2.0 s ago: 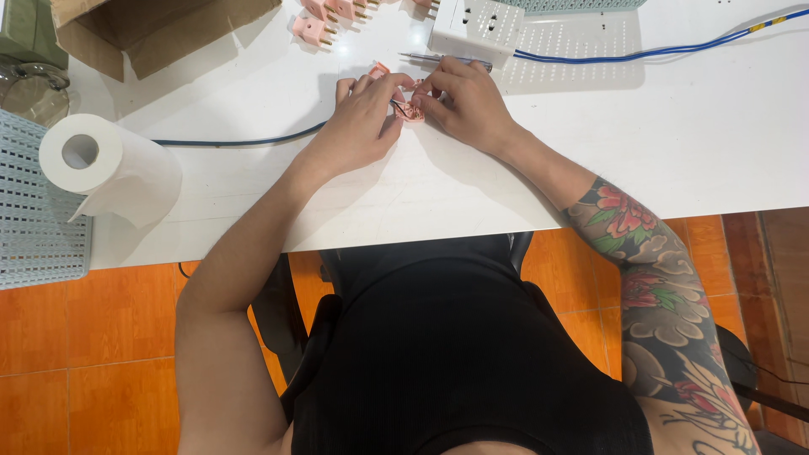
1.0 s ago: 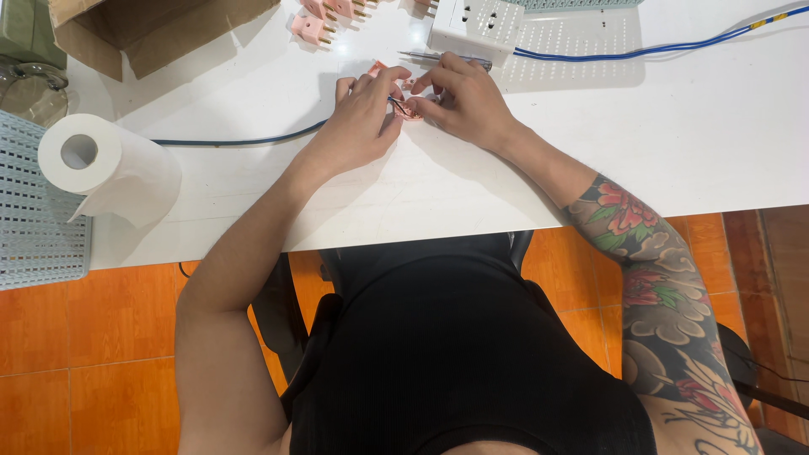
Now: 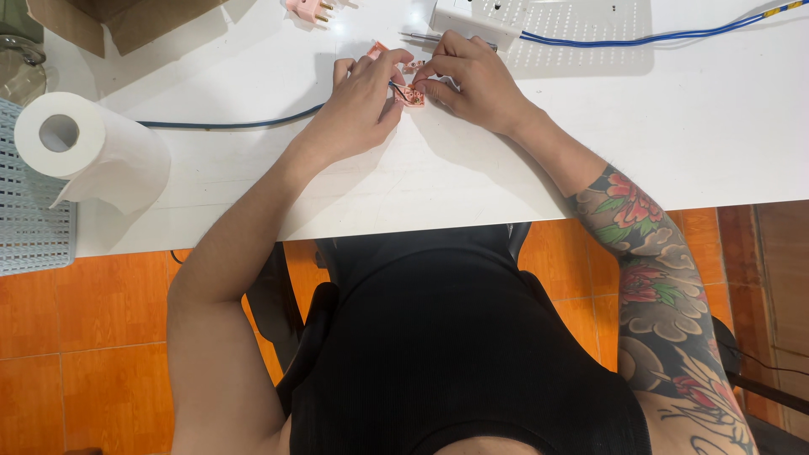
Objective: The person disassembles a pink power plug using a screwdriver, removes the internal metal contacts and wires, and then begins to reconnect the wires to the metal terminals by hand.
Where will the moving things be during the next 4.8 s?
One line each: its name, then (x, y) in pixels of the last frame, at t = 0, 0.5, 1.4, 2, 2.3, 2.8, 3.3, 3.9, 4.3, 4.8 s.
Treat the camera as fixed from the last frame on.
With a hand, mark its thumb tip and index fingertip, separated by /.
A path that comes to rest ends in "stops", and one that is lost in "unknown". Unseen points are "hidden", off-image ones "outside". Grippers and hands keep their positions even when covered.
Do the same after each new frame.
left hand: (393, 98)/(409, 67) (395, 101)/(409, 66) (392, 100)/(411, 71) (397, 100)/(410, 70) (396, 101)/(410, 70) (397, 102)/(408, 72) (404, 97)/(406, 87) (404, 101)/(405, 95) (411, 102)/(406, 87) (414, 84)/(415, 88)
right hand: (418, 85)/(414, 81) (412, 84)/(420, 73) (417, 83)/(420, 83) (419, 80)/(421, 78) (420, 76)/(424, 76) (434, 72)/(435, 64) (438, 86)/(434, 79) (416, 98)/(418, 93) (424, 82)/(423, 82) (423, 83)/(421, 78)

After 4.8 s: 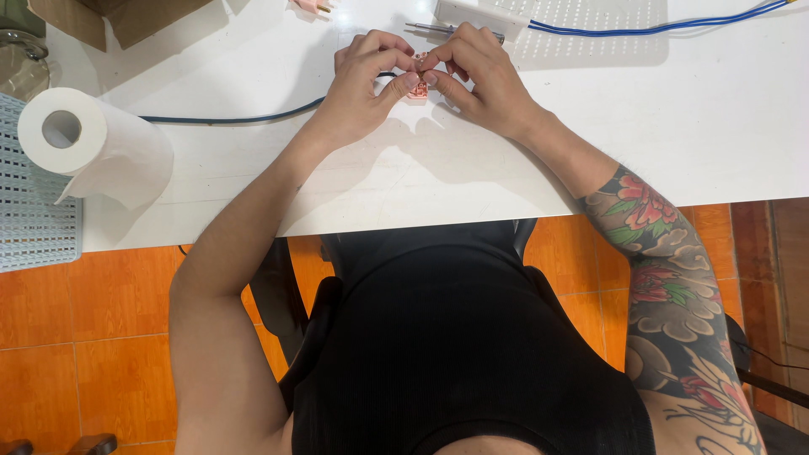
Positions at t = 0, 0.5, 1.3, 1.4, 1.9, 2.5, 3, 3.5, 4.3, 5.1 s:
left hand: (418, 76)/(419, 80) (401, 72)/(409, 76) (405, 72)/(401, 75) (404, 72)/(400, 76) (398, 71)/(399, 74) (395, 73)/(399, 76) (396, 75)/(402, 78) (408, 89)/(409, 69) (393, 82)/(408, 80) (390, 82)/(404, 84)
right hand: (427, 74)/(424, 69) (424, 84)/(423, 82) (423, 84)/(423, 85) (423, 85)/(424, 84) (421, 84)/(425, 82) (421, 85)/(424, 88) (421, 85)/(421, 83) (420, 83)/(422, 81) (409, 87)/(424, 82) (461, 72)/(459, 72)

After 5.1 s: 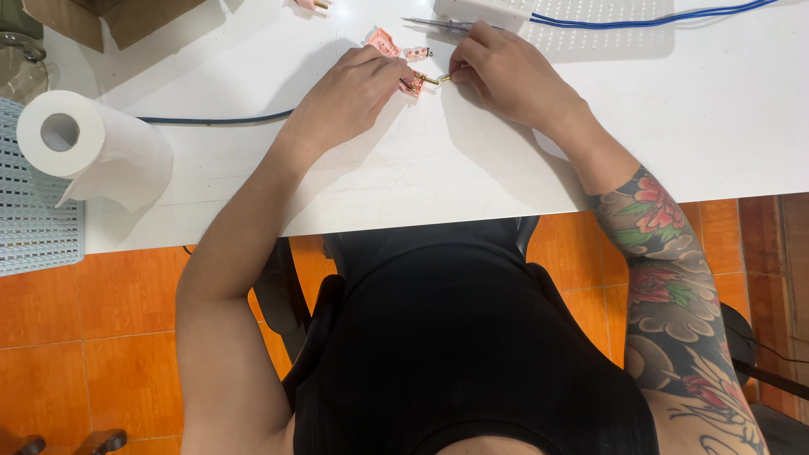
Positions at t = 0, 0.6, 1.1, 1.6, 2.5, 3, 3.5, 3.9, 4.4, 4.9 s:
brass plug pin: (444, 78) (443, 85) (430, 81) (428, 89) (424, 87) stops
left hand: (388, 80)/(403, 82) (388, 81)/(410, 79) (422, 76)/(417, 90) (402, 91)/(412, 65) (373, 83)/(409, 82) (409, 90)/(410, 84) (408, 84)/(405, 81) stops
right hand: (461, 69)/(459, 69) (453, 89)/(451, 78) (439, 81)/(445, 76) (441, 88)/(433, 84) (428, 91)/(422, 88) (428, 92)/(424, 89) (432, 92)/(426, 87) (430, 89)/(424, 86) stops

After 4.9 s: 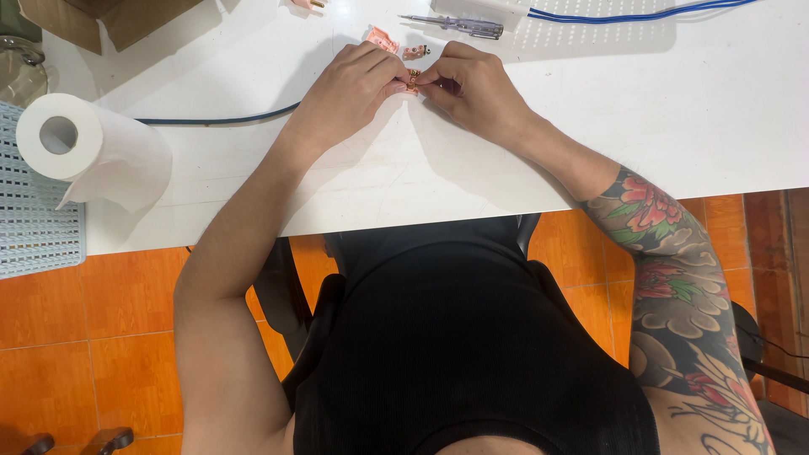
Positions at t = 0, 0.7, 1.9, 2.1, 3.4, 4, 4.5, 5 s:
clear-handled screwdriver: (451, 23) (451, 23) (451, 23) (451, 23) (451, 23) (451, 23) (458, 23) (423, 20)
left hand: (404, 82)/(400, 83) (403, 82)/(399, 83) (404, 81)/(398, 81) (405, 92)/(403, 82) (385, 86)/(398, 81) stops
right hand: (422, 87)/(418, 83) (422, 90)/(418, 87) (415, 89)/(414, 85) (416, 88)/(412, 82) (422, 95)/(417, 92) (447, 52)/(441, 34) (476, 35)/(486, 28) (437, 1)/(419, 6)

